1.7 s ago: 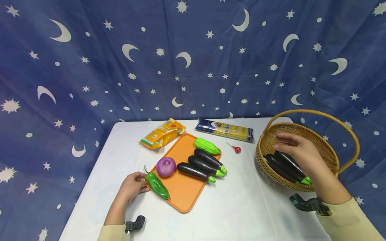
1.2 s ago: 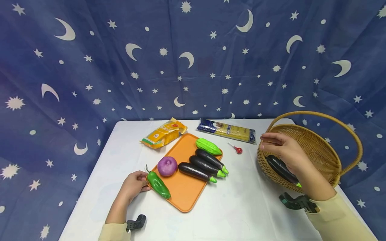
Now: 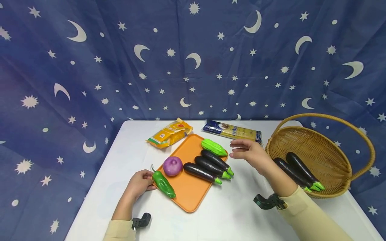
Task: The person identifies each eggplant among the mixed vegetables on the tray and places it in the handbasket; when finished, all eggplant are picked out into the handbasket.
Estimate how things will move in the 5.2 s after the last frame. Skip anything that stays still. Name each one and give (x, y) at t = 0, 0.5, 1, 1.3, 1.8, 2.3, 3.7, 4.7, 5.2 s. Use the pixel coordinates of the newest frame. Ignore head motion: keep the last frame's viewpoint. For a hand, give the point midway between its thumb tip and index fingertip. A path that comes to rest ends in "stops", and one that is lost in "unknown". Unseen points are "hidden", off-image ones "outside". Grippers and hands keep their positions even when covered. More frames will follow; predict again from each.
dark purple eggplant: (201, 173) (201, 173) (201, 173) (197, 171) (194, 171) (193, 171) (204, 160) (236, 146) (246, 145)
right hand: (230, 149) (214, 158) (200, 167) (196, 170) (193, 173) (195, 173) (206, 162) (236, 148) (246, 146)

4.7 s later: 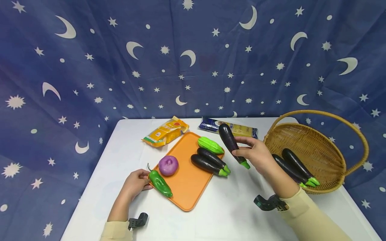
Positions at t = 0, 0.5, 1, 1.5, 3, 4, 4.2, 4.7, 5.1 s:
dark purple eggplant: (232, 144) (242, 143) (253, 142) (269, 143) (294, 158) (293, 160) (291, 159) (291, 165) (291, 165)
right hand: (233, 146) (242, 144) (253, 143) (266, 143) (291, 159) (293, 160) (291, 155) (273, 147) (256, 146)

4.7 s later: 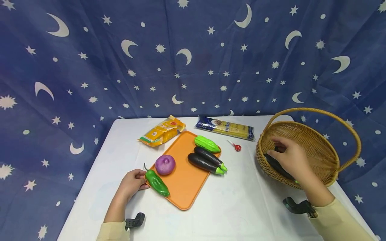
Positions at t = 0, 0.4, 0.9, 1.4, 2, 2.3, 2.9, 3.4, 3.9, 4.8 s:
dark purple eggplant: (204, 163) (204, 163) (204, 163) (204, 163) (200, 162) (200, 161) (198, 163) (197, 164) (197, 161) (201, 153)
right hand: (268, 145) (252, 144) (232, 145) (215, 150) (201, 161) (199, 163) (199, 165) (199, 165) (199, 164) (203, 155)

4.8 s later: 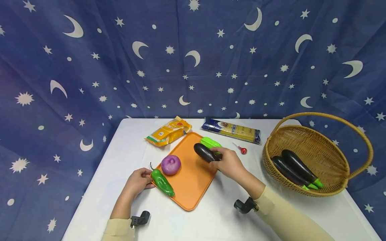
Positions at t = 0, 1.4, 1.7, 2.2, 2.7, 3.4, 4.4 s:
dark purple eggplant: (207, 154) (227, 145) (232, 143) (243, 141) (255, 141) (269, 143) (290, 152)
right hand: (209, 157) (229, 146) (234, 145) (244, 143) (257, 142) (270, 145) (290, 152)

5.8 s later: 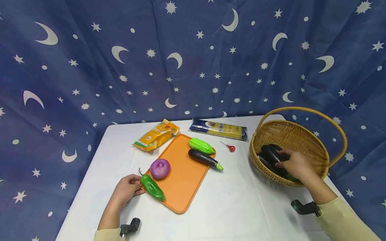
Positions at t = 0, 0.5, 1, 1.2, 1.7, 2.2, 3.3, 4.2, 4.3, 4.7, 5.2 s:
right hand: (276, 159) (276, 151) (266, 140) (259, 139) (240, 140) (225, 143) (202, 158) stops

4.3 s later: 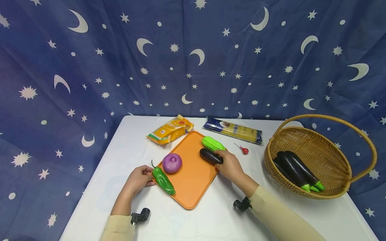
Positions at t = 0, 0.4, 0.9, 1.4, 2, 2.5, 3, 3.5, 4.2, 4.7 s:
dark purple eggplant: (213, 157) (212, 158) (212, 157) (212, 155) (218, 150) (223, 145) (229, 143) (238, 140) (253, 139) (265, 140)
right hand: (214, 159) (213, 159) (213, 159) (214, 157) (219, 152) (225, 149) (231, 146) (240, 143) (256, 143) (268, 145)

